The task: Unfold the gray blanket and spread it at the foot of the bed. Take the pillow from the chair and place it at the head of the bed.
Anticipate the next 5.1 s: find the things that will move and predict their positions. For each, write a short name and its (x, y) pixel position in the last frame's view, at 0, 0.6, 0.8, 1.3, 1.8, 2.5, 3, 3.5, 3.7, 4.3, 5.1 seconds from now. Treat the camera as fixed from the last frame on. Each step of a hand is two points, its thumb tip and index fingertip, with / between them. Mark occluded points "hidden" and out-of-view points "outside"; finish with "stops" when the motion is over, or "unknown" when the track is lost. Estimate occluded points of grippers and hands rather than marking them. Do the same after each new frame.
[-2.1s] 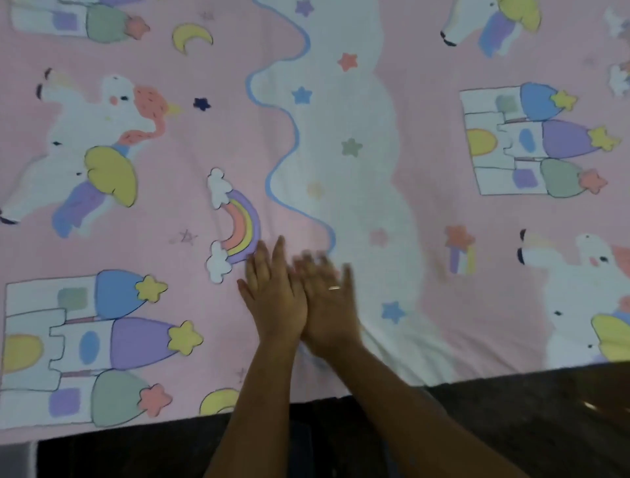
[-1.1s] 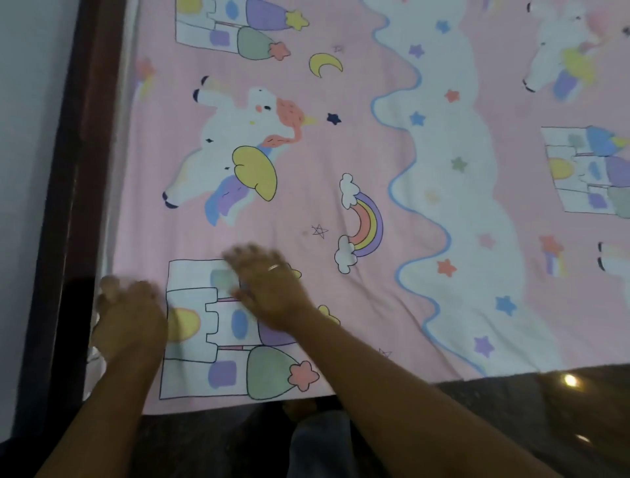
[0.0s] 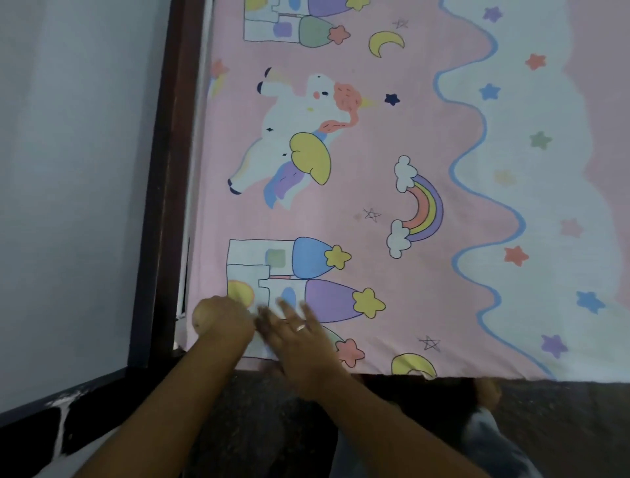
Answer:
left hand: (232, 312)/(230, 305) (237, 286)/(205, 268) (250, 289)/(224, 259) (299, 277)/(252, 214) unknown
right hand: (259, 357)/(259, 322) (330, 271)/(338, 248) (269, 350)/(265, 319) (447, 252)/(404, 192) unknown

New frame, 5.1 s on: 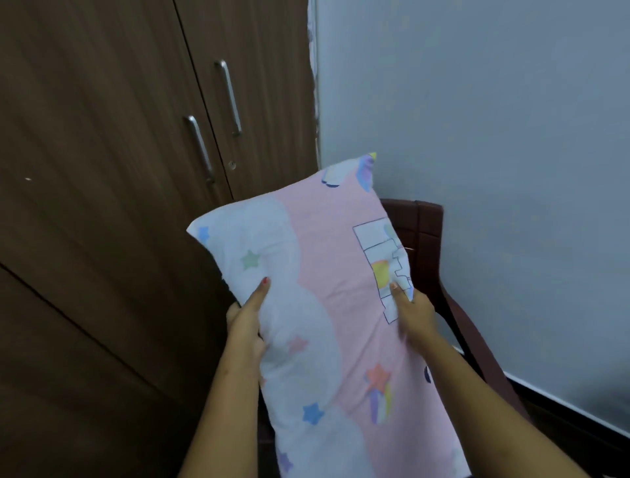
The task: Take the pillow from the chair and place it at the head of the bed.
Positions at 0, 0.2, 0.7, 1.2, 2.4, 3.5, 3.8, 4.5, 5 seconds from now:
pink and white unicorn-print pillow: (337, 335) (354, 358) outside outside outside outside outside outside outside
left hand: (273, 281)/(269, 286) (310, 312)/(286, 274) (534, 395)/(479, 335) outside outside outside outside outside outside
right hand: (392, 282)/(389, 296) (429, 309)/(422, 316) outside unknown

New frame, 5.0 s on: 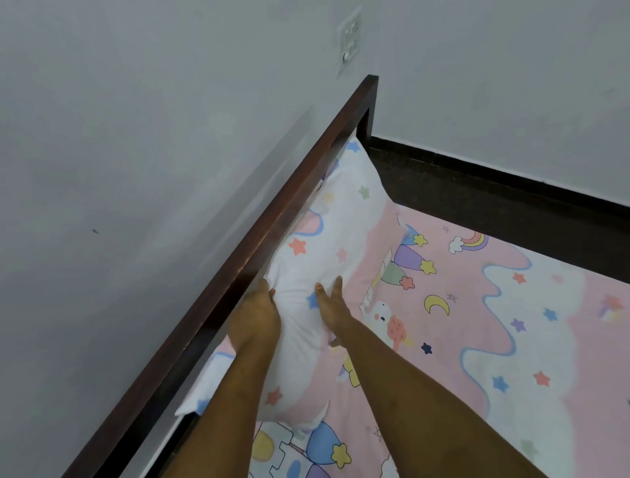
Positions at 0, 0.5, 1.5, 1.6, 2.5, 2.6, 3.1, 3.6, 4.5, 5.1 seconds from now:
pink and white unicorn-print pillow: (317, 291) (299, 308) (293, 300) stops
left hand: (270, 291)/(260, 282) (265, 343)/(254, 330) (371, 397)/(368, 343) (385, 413)/(390, 357) outside outside outside outside outside/(405, 476) outside
right hand: (318, 282)/(339, 276) (315, 306)/(331, 296) (391, 355)/(401, 332) (416, 375)/(429, 350) outside outside outside outside outside outside

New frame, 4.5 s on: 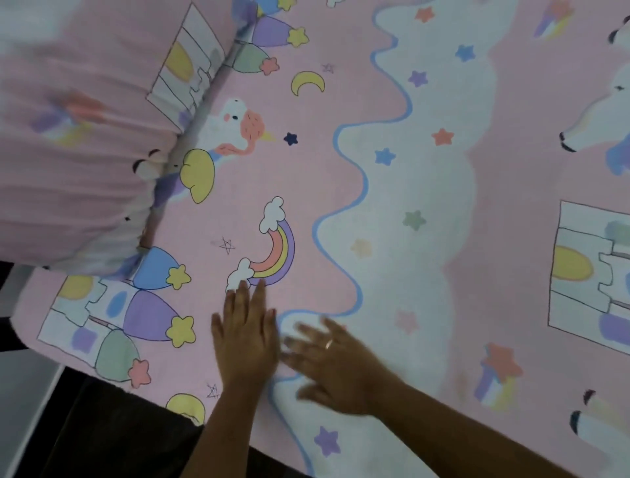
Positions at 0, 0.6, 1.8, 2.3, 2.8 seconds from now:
left hand: (270, 310)/(260, 283) (183, 321)/(163, 299) (180, 322)/(169, 298) (398, 319)/(391, 279) (549, 468)/(538, 414)
right hand: (298, 390)/(283, 356) (219, 349)/(214, 313) (245, 306)/(257, 279) (329, 361)/(346, 340) outside

